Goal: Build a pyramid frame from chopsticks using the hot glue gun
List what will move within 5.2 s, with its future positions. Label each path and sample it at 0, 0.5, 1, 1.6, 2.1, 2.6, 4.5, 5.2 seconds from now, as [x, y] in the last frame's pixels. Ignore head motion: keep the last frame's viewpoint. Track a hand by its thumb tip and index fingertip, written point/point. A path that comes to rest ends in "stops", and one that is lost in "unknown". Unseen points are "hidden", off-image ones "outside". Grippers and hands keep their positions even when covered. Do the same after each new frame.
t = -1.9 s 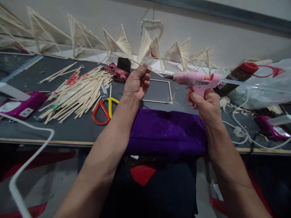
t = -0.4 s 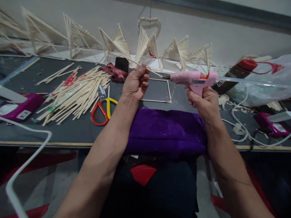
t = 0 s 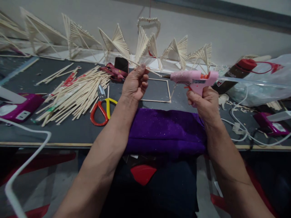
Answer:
pink hot glue gun: [195, 79] [195, 80] [199, 75] [213, 66] [196, 80] [189, 86] stops
wooden chopstick: [143, 67] [143, 67] [141, 65] [137, 62] [128, 49] [132, 52] [146, 63] [145, 64]
left hand: [143, 64]/[143, 68] [147, 64]/[143, 67] [147, 60]/[141, 63] [143, 59]/[138, 60] [140, 59]/[133, 57] [139, 65]/[140, 63] unknown
right hand: [187, 92]/[191, 100] [187, 92]/[191, 101] [202, 82]/[191, 89] [202, 90]/[203, 77] [192, 81]/[192, 82] [192, 90]/[194, 93] [145, 72]/[143, 72] [141, 73]/[140, 73]

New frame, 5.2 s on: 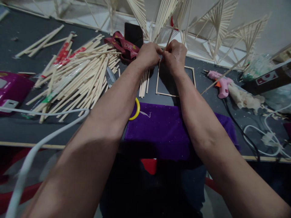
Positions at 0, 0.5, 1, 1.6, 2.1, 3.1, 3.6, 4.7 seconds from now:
wooden chopstick: [170, 39] [169, 36] [167, 33] [167, 33] [168, 32] [167, 34] [167, 34] [167, 38]
right hand: [161, 53]/[160, 52] [161, 52]/[160, 51] [161, 49]/[161, 52] [164, 52]/[162, 52] [163, 51]/[162, 52] [163, 51]/[161, 52] [163, 50]/[162, 52] [172, 39]/[166, 48]

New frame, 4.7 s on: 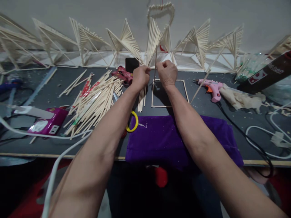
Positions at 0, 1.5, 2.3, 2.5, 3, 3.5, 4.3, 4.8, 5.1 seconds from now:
red and yellow scissors: [125, 116] [125, 116] [125, 116] [125, 116] [125, 116] [123, 112] [137, 140] [287, 144] [253, 115]
left hand: [145, 75]/[151, 71] [122, 200]/[122, 200] [163, 194]/[166, 185] [165, 194]/[166, 182] [121, 149]/[130, 140] [121, 135]/[124, 127] [150, 173]/[171, 184] [152, 160]/[159, 162] [158, 156]/[164, 158]
right hand: [160, 63]/[157, 69] [195, 189]/[189, 181] [190, 185]/[182, 185] [170, 159]/[167, 154] [147, 131]/[147, 127] [121, 129]/[131, 124] [155, 156]/[158, 157] outside/[281, 148] [262, 122]/[260, 118]

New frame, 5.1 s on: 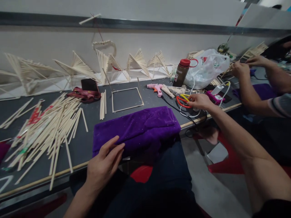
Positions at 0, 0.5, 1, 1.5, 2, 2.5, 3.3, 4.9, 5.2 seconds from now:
wooden chopstick: hidden hidden hidden hidden [104, 102] [106, 100] [86, 101] [90, 99] [87, 97]
wooden chopstick: hidden hidden hidden hidden [102, 103] [104, 101] [87, 103] [89, 100] [86, 98]
left hand: [120, 148]/[123, 145] [122, 145]/[123, 143] [122, 144]/[124, 142] [104, 127]/[108, 124] [105, 107]/[99, 106] [100, 109]/[100, 107] [90, 106]/[91, 107] [94, 105]/[94, 105] [91, 99]/[92, 102]
right hand: [187, 103]/[188, 101] [186, 99]/[186, 97] [187, 97]/[186, 96] [160, 97]/[160, 96] [110, 111]/[112, 113] [112, 111]/[112, 114] [114, 114]/[113, 115] [115, 115]/[115, 118] [115, 115]/[115, 117]

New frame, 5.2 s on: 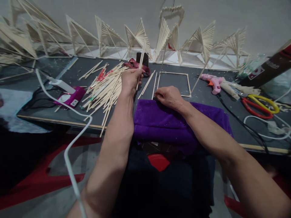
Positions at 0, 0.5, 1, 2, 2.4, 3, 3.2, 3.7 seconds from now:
wooden chopstick: [140, 67] [154, 71] [168, 71] [164, 71] [164, 72] [163, 69] [162, 72] [158, 66]
wooden chopstick: [140, 68] [153, 72] [167, 71] [162, 71] [163, 72] [147, 77] [155, 71] [149, 72]
left hand: [143, 71]/[143, 74] [157, 74]/[156, 75] [164, 84]/[164, 84] [164, 74]/[164, 73] [166, 76]/[163, 76] [158, 64]/[155, 66] [166, 76]/[165, 74] [166, 73]/[163, 74]
right hand: [158, 95]/[156, 97] [160, 78]/[158, 77] [163, 73]/[162, 75] [156, 78]/[159, 87] [157, 79]/[159, 87] [158, 82]/[158, 87] [158, 83]/[158, 89] [176, 74]/[175, 82]

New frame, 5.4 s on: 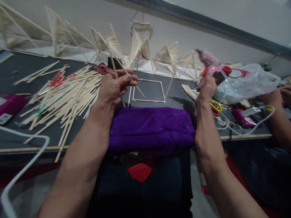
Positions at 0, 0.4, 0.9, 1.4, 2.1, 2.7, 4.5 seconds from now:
pink hot glue gun: hidden [184, 76] [169, 87] [167, 88] [167, 88] [167, 88] [191, 87]
wooden chopstick: [129, 75] [109, 64] [110, 65] [109, 65] [111, 66] [114, 67] hidden
wooden chopstick: [117, 79] [102, 73] [102, 74] [103, 75] [104, 75] [105, 76] hidden
left hand: [135, 76]/[132, 74] [114, 62]/[117, 66] [110, 64]/[111, 57] [113, 62]/[115, 61] stops

